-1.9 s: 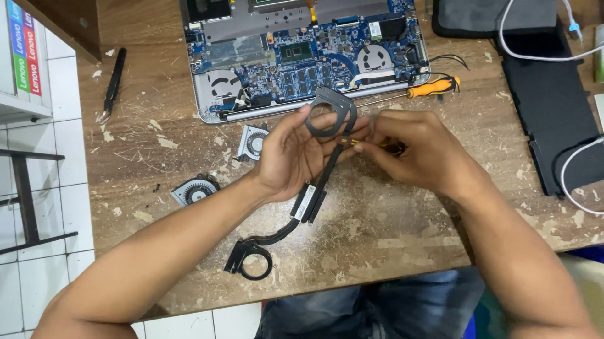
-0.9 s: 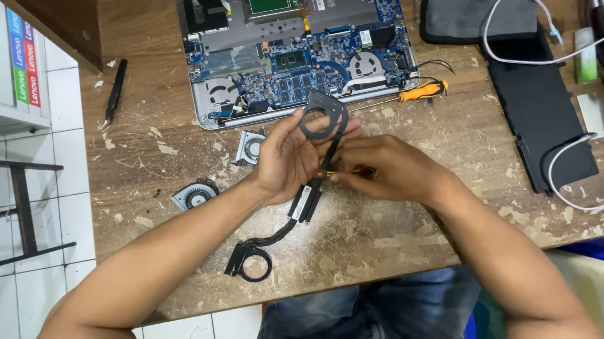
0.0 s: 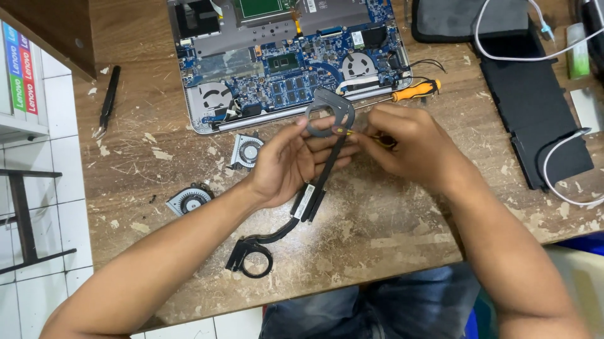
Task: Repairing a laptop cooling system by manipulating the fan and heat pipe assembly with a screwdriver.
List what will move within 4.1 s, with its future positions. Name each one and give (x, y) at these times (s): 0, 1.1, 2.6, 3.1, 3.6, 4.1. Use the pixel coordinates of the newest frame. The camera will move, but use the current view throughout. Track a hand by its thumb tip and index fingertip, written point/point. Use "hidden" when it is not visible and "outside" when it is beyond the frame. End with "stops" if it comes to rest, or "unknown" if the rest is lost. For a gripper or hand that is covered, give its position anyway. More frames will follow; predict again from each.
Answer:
small yellow-handled tool: (368, 137) (382, 113) (347, 155) (347, 154) (346, 150) (358, 137)
left hand: (299, 120)/(341, 118) (307, 129)/(348, 119) (305, 124)/(343, 107) (304, 124)/(341, 106) stops
right hand: (355, 139)/(372, 145) (379, 119)/(376, 112) (351, 164)/(348, 165) (352, 163)/(349, 165) (353, 158)/(351, 161) (365, 144)/(364, 143)

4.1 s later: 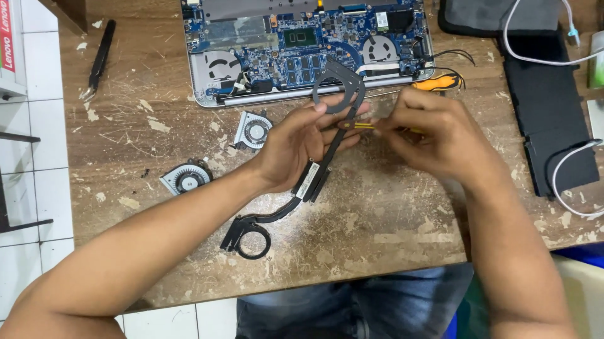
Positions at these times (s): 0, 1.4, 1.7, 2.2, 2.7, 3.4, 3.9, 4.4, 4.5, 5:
black heat pipe assembly: (312, 179) (314, 185) (313, 190) (313, 199) (312, 197) (316, 194) (317, 192) (320, 188) stops
small yellow-handled tool: (376, 126) (391, 119) (413, 104) (415, 108) (413, 110) (400, 126) (396, 130) (385, 138) (375, 149) (381, 140)
left hand: (324, 107)/(359, 94) (330, 112)/(358, 107) (347, 132)/(368, 115) (355, 158)/(375, 129) (353, 153)/(372, 124) (349, 131)/(371, 118) (351, 135)/(357, 101) (349, 135)/(348, 96) stops
right hand: (382, 134)/(381, 133) (388, 127)/(390, 120) (409, 106)/(416, 107) (407, 105)/(417, 108) (401, 112)/(418, 118) (393, 133)/(413, 138) (387, 135)/(408, 138) (371, 144)/(387, 143) (361, 155)/(375, 151) (366, 145)/(387, 145)

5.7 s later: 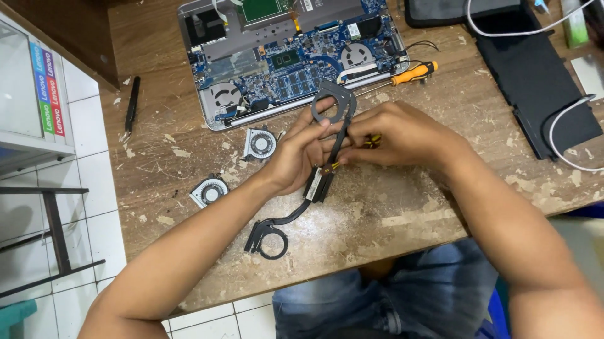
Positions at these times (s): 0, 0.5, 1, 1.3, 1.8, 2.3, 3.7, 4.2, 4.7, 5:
black heat pipe assembly: (320, 184) (320, 182) (321, 181) (319, 181) (328, 181) (340, 172) (335, 171) (334, 169) stops
small yellow-handled tool: (353, 153) (355, 155) (360, 152) (348, 162) (355, 162) (363, 153) (370, 142) stops
left hand: (324, 122)/(333, 100) (322, 120)/(335, 98) (322, 120)/(336, 98) (318, 122)/(333, 99) (325, 126)/(347, 104) (343, 140)/(366, 116) (334, 131)/(363, 121) (332, 130)/(360, 119) stops
right hand: (345, 160)/(362, 157) (348, 165)/(364, 161) (352, 159)/(365, 154) (343, 165)/(344, 158) (347, 168)/(337, 155) (357, 164)/(346, 148) (363, 152)/(391, 134) (368, 150)/(399, 132) stops

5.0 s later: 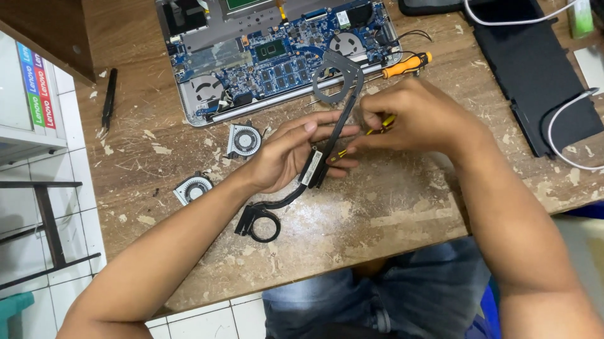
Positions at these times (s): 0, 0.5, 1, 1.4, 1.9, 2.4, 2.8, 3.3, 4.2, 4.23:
black heat pipe assembly: (315, 168) (309, 173) (307, 173) (306, 176) (309, 172) (310, 165) stops
small yellow-handled tool: (361, 139) (341, 144) (335, 148) (334, 150) (332, 154) (323, 169) (323, 169) (331, 157) (356, 137) (357, 136)
left hand: (313, 125)/(346, 113) (316, 124)/(349, 111) (315, 125)/(350, 111) (314, 125)/(352, 113) (312, 125)/(343, 107) (309, 122)/(339, 102) (309, 121)/(337, 99) (313, 120)/(341, 97) stops
right hand: (356, 149)/(386, 131) (332, 151)/(368, 140) (323, 157)/(348, 143) (327, 156)/(348, 143) (326, 163)/(349, 145) (315, 179)/(333, 162) (313, 179)/(334, 163) (322, 165)/(340, 151) (349, 148)/(366, 133) (347, 151)/(363, 136)

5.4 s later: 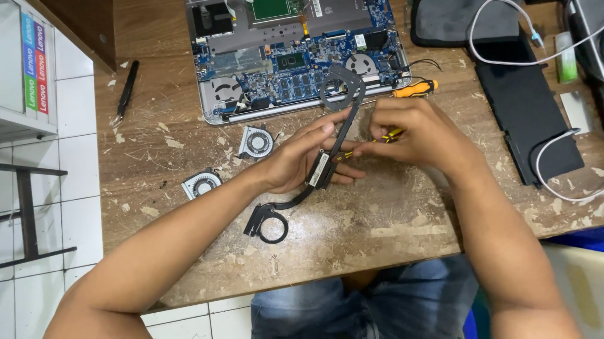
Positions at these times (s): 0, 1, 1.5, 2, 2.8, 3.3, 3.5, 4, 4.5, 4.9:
small yellow-handled tool: (369, 144) (358, 158) (359, 157) (356, 161) (346, 173) (354, 169) (348, 176) (348, 178) (346, 178) (350, 168)
left hand: (327, 128)/(354, 110) (327, 127)/(354, 109) (323, 124)/(346, 109) (322, 124)/(347, 110) (323, 125)/(352, 115) (323, 126)/(354, 119) (324, 124)/(352, 119) (323, 123)/(355, 120) stops
right hand: (357, 154)/(382, 142) (349, 167)/(365, 156) (350, 168)/(363, 155) (347, 171)/(362, 160) (338, 183)/(356, 169) (342, 182)/(360, 167) (340, 183)/(360, 171) (340, 184)/(360, 171) (339, 186)/(358, 171) (344, 175)/(360, 163)

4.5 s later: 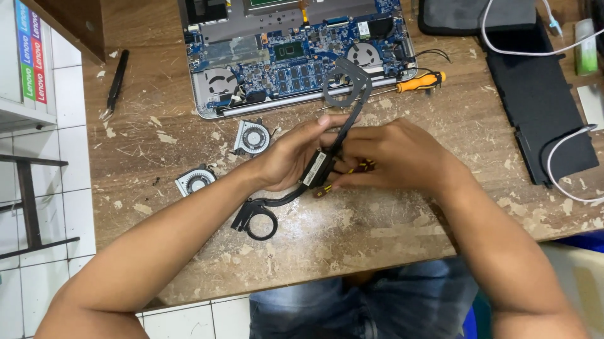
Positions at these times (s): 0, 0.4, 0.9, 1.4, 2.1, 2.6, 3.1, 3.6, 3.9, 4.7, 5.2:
black heat pipe assembly: (318, 169) (318, 169) (318, 168) (318, 169) (317, 169) (318, 167) (317, 168) (316, 168) (326, 168) (356, 159) (354, 159)
small yellow-handled tool: (344, 177) (350, 166) (351, 159) (364, 152) (349, 167) (352, 162) (363, 149) (361, 151) (373, 145) (393, 129) (382, 141)
left hand: (321, 120)/(356, 120) (323, 120)/(357, 120) (323, 118)/(362, 121) (324, 120)/(364, 122) (322, 116)/(358, 118) (321, 116)/(359, 119) (324, 119)/(363, 121) (324, 117)/(364, 127) (327, 125)/(364, 137) (345, 185)/(369, 157) (337, 183)/(367, 147)
right hand: (337, 185)/(357, 170) (343, 174)/(359, 161) (345, 163)/(362, 153) (359, 159)/(373, 148) (339, 178)/(355, 167) (345, 171)/(359, 161) (358, 156)/(373, 146) (351, 156)/(340, 132) (360, 151)/(347, 115) (379, 138)/(377, 106) (371, 149)/(362, 116)

